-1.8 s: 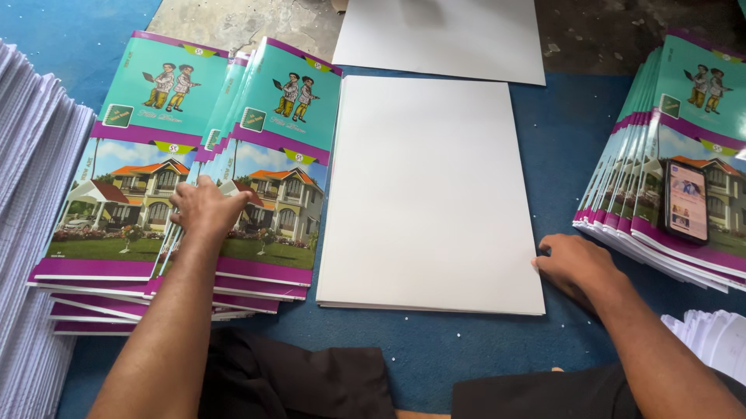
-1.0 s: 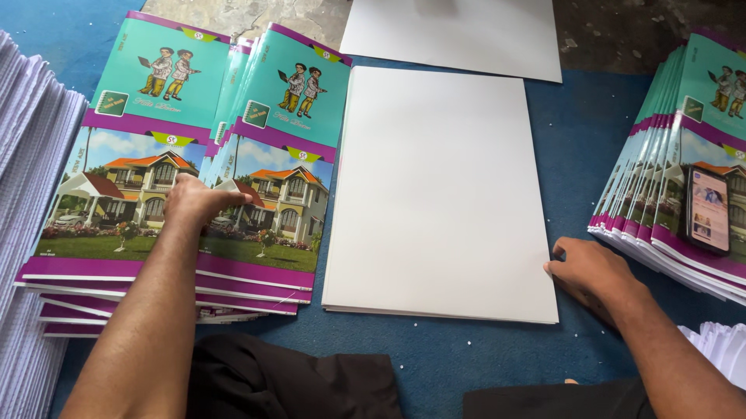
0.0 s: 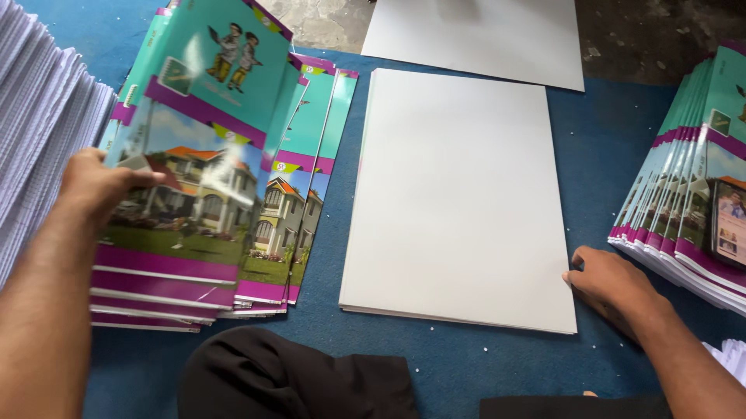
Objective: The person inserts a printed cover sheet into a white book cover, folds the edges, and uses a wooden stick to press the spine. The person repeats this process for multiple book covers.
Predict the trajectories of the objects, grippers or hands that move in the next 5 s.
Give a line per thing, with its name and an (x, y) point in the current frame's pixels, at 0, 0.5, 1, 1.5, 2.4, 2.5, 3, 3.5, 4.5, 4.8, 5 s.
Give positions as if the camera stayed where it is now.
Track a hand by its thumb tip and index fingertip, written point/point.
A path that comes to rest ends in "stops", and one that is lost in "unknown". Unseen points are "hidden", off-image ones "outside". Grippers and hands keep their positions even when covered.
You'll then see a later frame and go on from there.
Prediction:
bunch of folded printed book covers: (186, 137) (150, 138) (161, 140) stops
book cover sheet, white inside and printed outside: (459, 196) (459, 196) (459, 196) (459, 196) (474, 197) (475, 196) (476, 197) (488, 198) (485, 191) (462, 187) (453, 188)
left hand: (158, 180)/(128, 169) (111, 192)/(50, 170) (138, 201)/(129, 173) (162, 178)/(148, 158) (369, 235)/(355, 228) (370, 235)/(354, 227) (374, 226)/(367, 217) (377, 227)/(366, 209) (398, 228)/(398, 201) (408, 204)/(408, 212) (418, 207)/(410, 216)
right hand: (568, 276)/(579, 265) (572, 279)/(583, 270) (573, 280)/(586, 274) (580, 270)/(580, 273) (559, 250)/(574, 247) (562, 246)/(582, 235) (563, 247)/(576, 229) (587, 237)/(592, 215) (489, 235)/(483, 203) (443, 243)/(439, 215) (433, 241)/(428, 215)

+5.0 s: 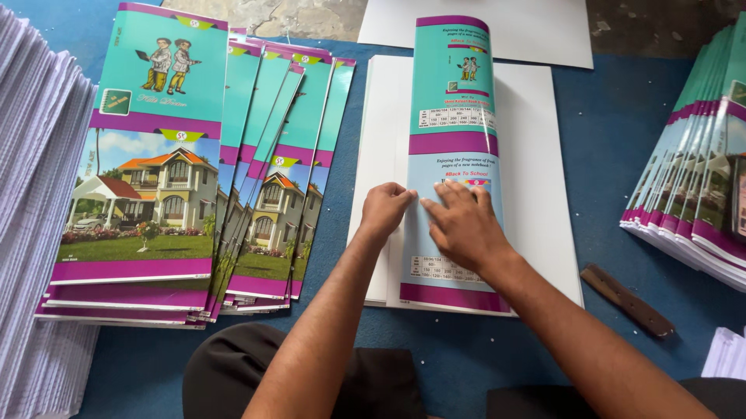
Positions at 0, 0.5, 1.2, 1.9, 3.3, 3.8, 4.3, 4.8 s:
flat dark wooden stick: (627, 301) (627, 301) (627, 301) (627, 301) (627, 301) (621, 278) (538, 203) (499, 176)
left hand: (416, 191)/(409, 200) (410, 201)/(385, 188) (400, 202)/(386, 191) (419, 200)/(419, 194) (429, 228)/(445, 170) stops
right hand: (431, 224)/(425, 198) (440, 194)/(457, 151) (434, 197)/(453, 155) (446, 184)/(456, 156) (598, 254)/(589, 238) (614, 287)/(612, 270) (534, 210)/(511, 184) (501, 192)/(475, 174)

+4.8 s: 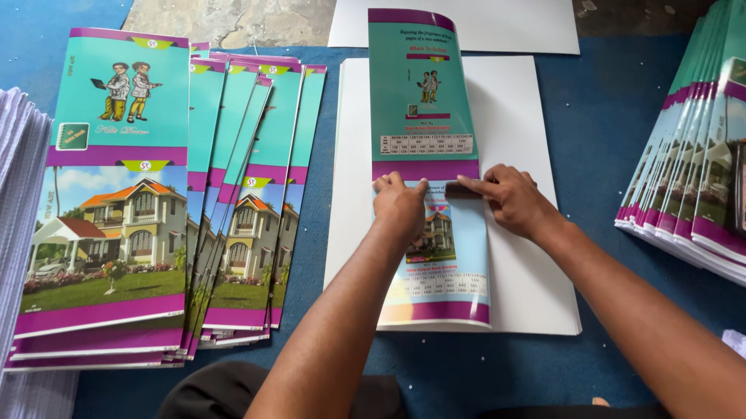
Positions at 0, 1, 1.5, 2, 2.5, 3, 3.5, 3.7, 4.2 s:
book cover sheet, white inside and printed outside: (428, 175) (426, 190) (426, 190) (425, 185) (426, 183) (430, 182) (433, 184) (433, 185) (415, 185)
flat dark wooden stick: (478, 191) (457, 60) (456, 50) (464, 104) (487, 195) (523, 301) (579, 386) (586, 400) (712, 371)
left hand: (411, 243)/(424, 181) (416, 223)/(421, 180) (405, 230)/(418, 180) (408, 223)/(422, 179) (421, 178)/(379, 171) (412, 207)/(420, 173) (440, 220)/(424, 186) (476, 225)/(439, 187) (471, 231)/(446, 183)
right hand: (489, 198)/(459, 180) (475, 84)/(462, 60) (473, 78)/(466, 48) (479, 125)/(453, 109) (483, 196)/(454, 184) (487, 260)/(463, 259) (529, 306)/(482, 301) (531, 315)/(499, 309) (614, 288)/(591, 280)

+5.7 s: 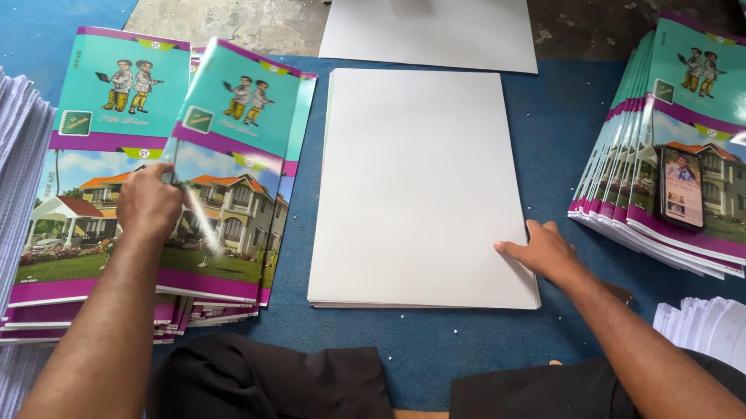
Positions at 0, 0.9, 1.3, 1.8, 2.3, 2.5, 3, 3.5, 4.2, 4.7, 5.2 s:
book cover sheet, white inside and printed outside: (421, 184) (421, 184) (427, 184) (426, 184) (430, 182) (430, 181) (427, 181) (432, 175) (433, 182) (439, 180) (440, 176)
left hand: (167, 188)/(170, 167) (315, 216)/(307, 216) (341, 220)/(336, 228) (370, 240)/(336, 214) (367, 235)/(336, 215) (348, 215)/(320, 203) (333, 205)/(320, 204) (344, 239)/(338, 241) (343, 249)/(341, 240) (348, 251)/(345, 241) (344, 226)/(329, 215)
right hand: (497, 246)/(525, 235) (492, 243)/(527, 227) (500, 234)/(530, 224) (505, 229)/(531, 218) (522, 215)/(532, 202) (525, 206)/(529, 196) (522, 208)/(519, 216) (522, 210)/(519, 208) (532, 245)/(533, 266) (544, 230)/(527, 235) (546, 226)/(552, 210)

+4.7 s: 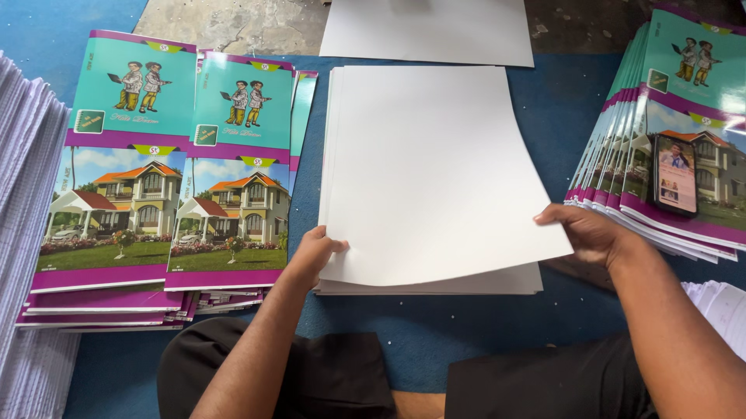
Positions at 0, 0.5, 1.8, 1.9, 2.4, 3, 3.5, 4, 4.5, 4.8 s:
book cover sheet, white inside and printed outside: (434, 172) (435, 168) (435, 160) (431, 159) (422, 159) (422, 169) (420, 171) stops
left hand: (346, 243)/(344, 234) (342, 219)/(327, 209) (391, 190)/(388, 205) (393, 184)/(391, 199) (387, 199)/(388, 205) (386, 209)/(364, 201) (370, 209)/(365, 202) (370, 210)/(366, 202) (386, 210)/(388, 206) (399, 227)/(398, 205)
right hand: (536, 217)/(520, 224) (538, 214)/(546, 199) (412, 225)/(422, 195) (402, 230)/(412, 203) (414, 180)/(425, 141) (410, 189)/(429, 146) (404, 194)/(422, 150) (402, 195)/(420, 152) (410, 181)/(422, 152) (422, 180)/(439, 143)

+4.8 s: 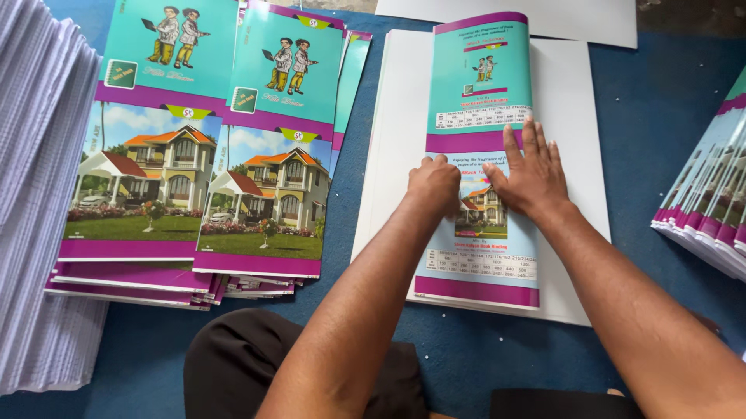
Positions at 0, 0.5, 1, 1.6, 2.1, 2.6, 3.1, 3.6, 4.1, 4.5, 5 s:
book cover sheet, white inside and printed outside: (478, 158) (479, 146) (481, 143) (481, 142) (481, 143) (479, 145) (478, 146) (475, 156) (471, 162) stops
flat dark wooden stick: (705, 324) (705, 324) (705, 324) (722, 307) (701, 238) (597, 207) (558, 145) (537, 88) (531, 39) (532, 13) (531, 25)
left hand: (448, 217)/(449, 191) (465, 200)/(469, 170) (460, 204)/(470, 167) (457, 216)/(470, 165) (452, 214)/(469, 166) (454, 211)/(467, 166) (456, 197)/(465, 166) (461, 194)/(462, 167) (461, 204)/(462, 164) (451, 212)/(459, 163) (448, 215)/(460, 165)
right hand: (483, 165)/(508, 123) (480, 164)/(504, 130) (568, 185)/(562, 174) (662, 309)/(655, 277) (639, 243)/(619, 205) (559, 219)/(525, 187) (544, 166)/(515, 145) (536, 123)/(511, 102) (530, 77)/(520, 53) (535, 56)/(535, 30) (528, 67)/(522, 42)

